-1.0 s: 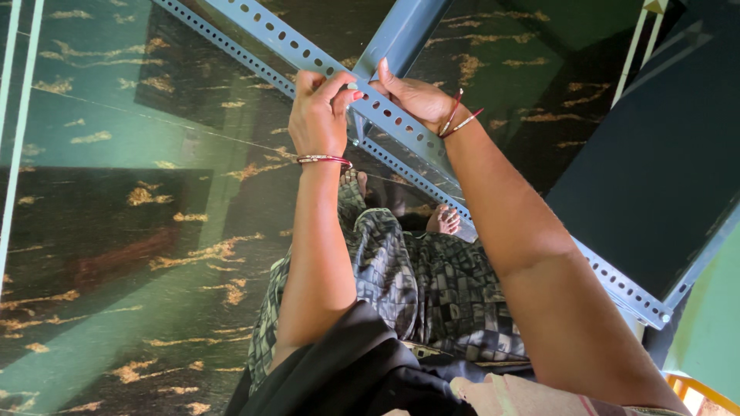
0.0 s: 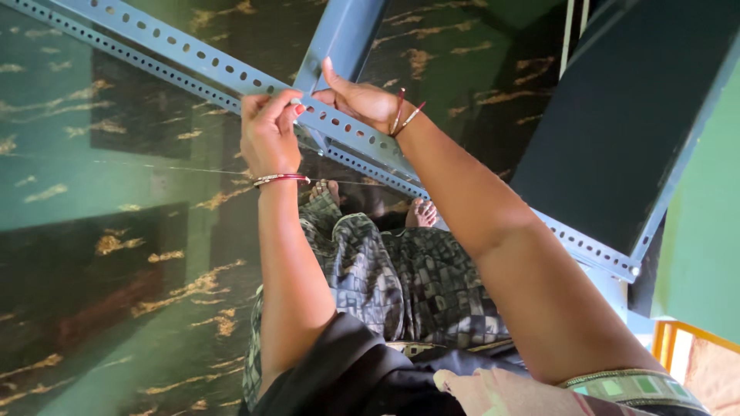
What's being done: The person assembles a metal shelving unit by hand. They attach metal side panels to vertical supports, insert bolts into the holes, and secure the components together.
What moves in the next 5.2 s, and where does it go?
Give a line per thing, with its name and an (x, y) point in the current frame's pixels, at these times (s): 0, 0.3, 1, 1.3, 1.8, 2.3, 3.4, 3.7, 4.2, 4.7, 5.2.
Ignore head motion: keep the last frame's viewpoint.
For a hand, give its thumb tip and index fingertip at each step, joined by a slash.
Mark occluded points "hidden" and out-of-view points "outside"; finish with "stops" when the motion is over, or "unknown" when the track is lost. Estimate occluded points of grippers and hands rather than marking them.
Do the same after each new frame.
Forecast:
left hand: (298, 107)/(297, 95) (298, 107)/(290, 90) (306, 107)/(294, 94) (313, 104)/(290, 98) (297, 110)/(301, 89) (308, 102)/(292, 96) (303, 102)/(289, 96) (307, 96)/(287, 101) (308, 107)/(287, 80) (306, 105)/(289, 102) (301, 120)/(300, 111)
right hand: (328, 63)/(298, 112) (326, 62)/(297, 110) (326, 63)/(296, 110) (326, 62)/(296, 110) (324, 63)/(294, 111) (325, 62)/(293, 110) (325, 62)/(295, 108) (326, 62)/(295, 107) (327, 64)/(296, 111) (326, 68)/(299, 115) (328, 83)/(302, 125)

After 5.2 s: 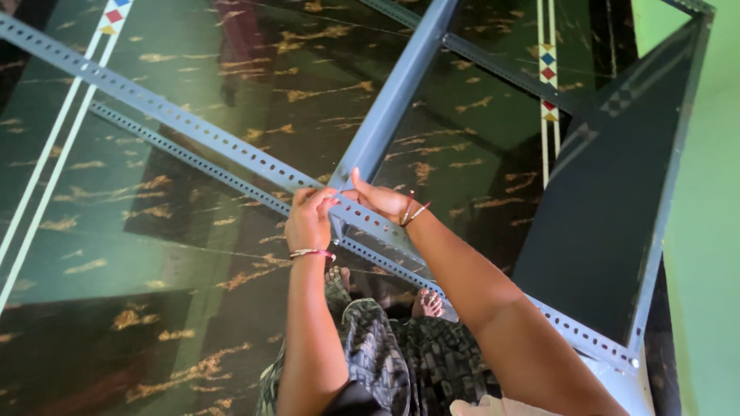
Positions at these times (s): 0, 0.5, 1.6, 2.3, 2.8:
left hand: (331, 199)/(332, 192) (343, 197)/(330, 193) (333, 198)/(332, 190) (336, 188)/(319, 195) (317, 181)/(316, 196)

